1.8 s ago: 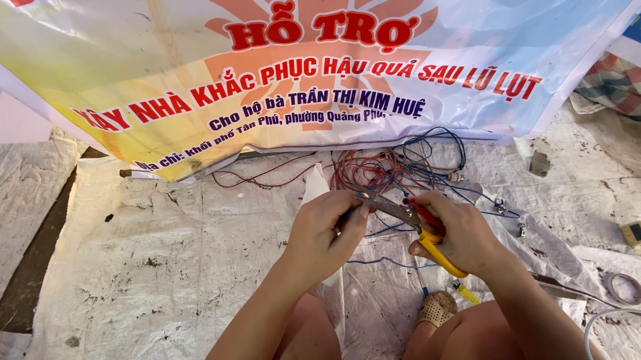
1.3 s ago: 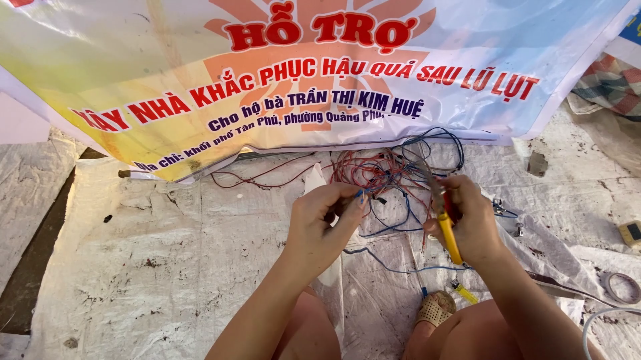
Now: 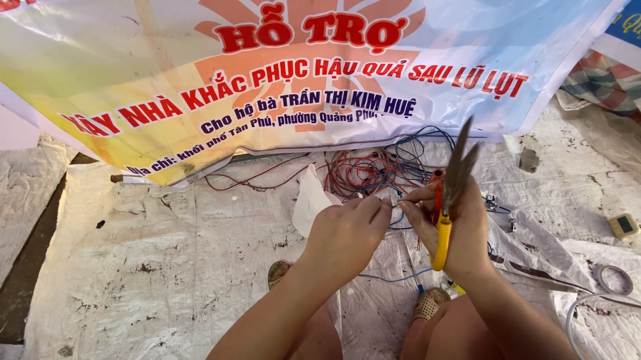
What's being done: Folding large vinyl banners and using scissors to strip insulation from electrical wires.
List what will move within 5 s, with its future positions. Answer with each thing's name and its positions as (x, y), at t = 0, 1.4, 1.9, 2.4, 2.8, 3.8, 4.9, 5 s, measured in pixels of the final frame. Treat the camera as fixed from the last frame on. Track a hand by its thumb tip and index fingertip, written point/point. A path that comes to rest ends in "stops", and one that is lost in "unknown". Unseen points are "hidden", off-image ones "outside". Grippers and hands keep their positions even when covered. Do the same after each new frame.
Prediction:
scissors with yellow and red handles: (446, 200) (390, 217) (388, 220) (390, 220) (390, 219) (377, 218) (389, 214) (389, 214)
blue electrical wire: (369, 276) (339, 256) (341, 261) (342, 262) (343, 261) (349, 267) (352, 259) (351, 266)
left hand: (381, 204)/(383, 208) (319, 177)/(326, 177) (333, 183)/(334, 176) (344, 191)/(342, 182) (344, 189)/(343, 184) (330, 188)/(328, 205) (350, 185)/(346, 178) (348, 186)/(349, 181)
right hand: (405, 206)/(432, 185) (380, 237)/(390, 205) (383, 239)/(386, 217) (381, 243)/(384, 214) (381, 235)/(386, 214) (371, 235)/(383, 202) (375, 231)/(389, 202) (373, 234)/(387, 208)

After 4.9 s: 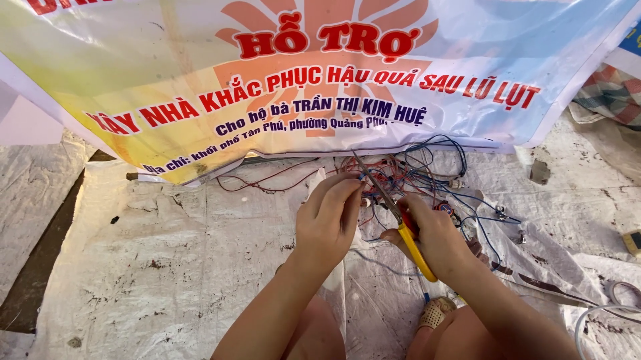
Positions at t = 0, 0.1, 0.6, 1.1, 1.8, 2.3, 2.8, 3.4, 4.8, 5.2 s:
scissors with yellow and red handles: (399, 217) (399, 217) (392, 217) (398, 213) (416, 210) (409, 205) (406, 208) (416, 221) (405, 227) (404, 226)
blue electrical wire: (363, 257) (361, 264) (364, 255) (357, 273) (347, 280) (359, 260) (364, 262) (354, 282) (366, 259) (366, 259)
left hand: (362, 186)/(358, 178) (360, 186)/(361, 181) (356, 178)/(348, 179) (352, 186)/(359, 194) (361, 218)/(370, 216) (361, 197)/(365, 193) (359, 197)/(361, 190) (363, 210)/(372, 222) (390, 218)/(348, 232) (389, 217)/(346, 234)
right hand: (384, 233)/(399, 205) (382, 235)/(397, 211) (378, 233)/(389, 218) (382, 228)/(406, 199) (423, 210)/(428, 184) (412, 215)/(415, 186) (403, 217)/(412, 192) (411, 230)/(413, 202) (403, 247)/(399, 224) (402, 247)/(400, 226)

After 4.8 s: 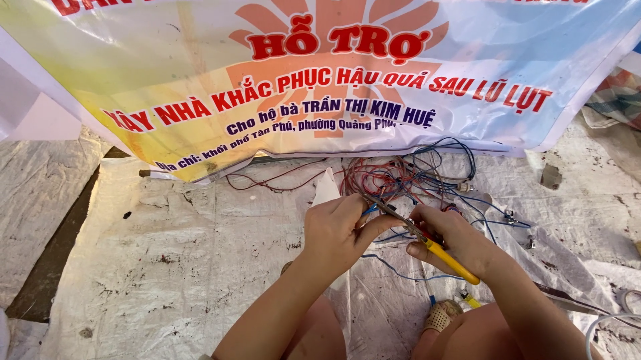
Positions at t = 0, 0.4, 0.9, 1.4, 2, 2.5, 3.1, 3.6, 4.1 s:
scissors with yellow and red handles: (413, 228) (412, 228) (412, 228) (415, 234) (416, 232) (417, 221) (454, 194) (458, 198) (453, 207)
blue electrical wire: (375, 256) (375, 257) (373, 257) (377, 259) (376, 251) (375, 252) (385, 271) (380, 275) (376, 279)
left hand: (400, 217)/(358, 229) (398, 215)/(355, 231) (397, 211)/(352, 229) (396, 215)/(350, 233) (401, 219)/(353, 223) (356, 188)/(368, 203) (386, 195)/(392, 186) (401, 211)/(408, 191) (401, 213)/(409, 192)
right hand: (411, 248)/(407, 226) (409, 248)/(408, 227) (406, 246)/(404, 227) (403, 248)/(408, 223) (400, 257)/(410, 213) (402, 243)/(417, 199) (419, 208)/(436, 180) (406, 211)/(436, 183) (406, 213)/(439, 185)

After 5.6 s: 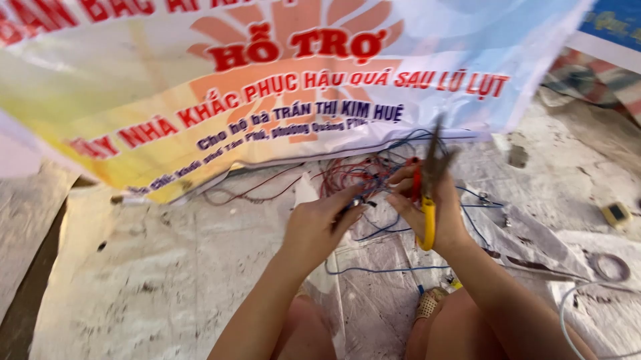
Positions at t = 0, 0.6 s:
scissors with yellow and red handles: (428, 188) (479, 210)
blue electrical wire: (355, 269) (336, 242)
left hand: (359, 214)/(360, 192) (267, 207)/(264, 203)
right hand: (392, 199)/(410, 173) (470, 214)/(484, 223)

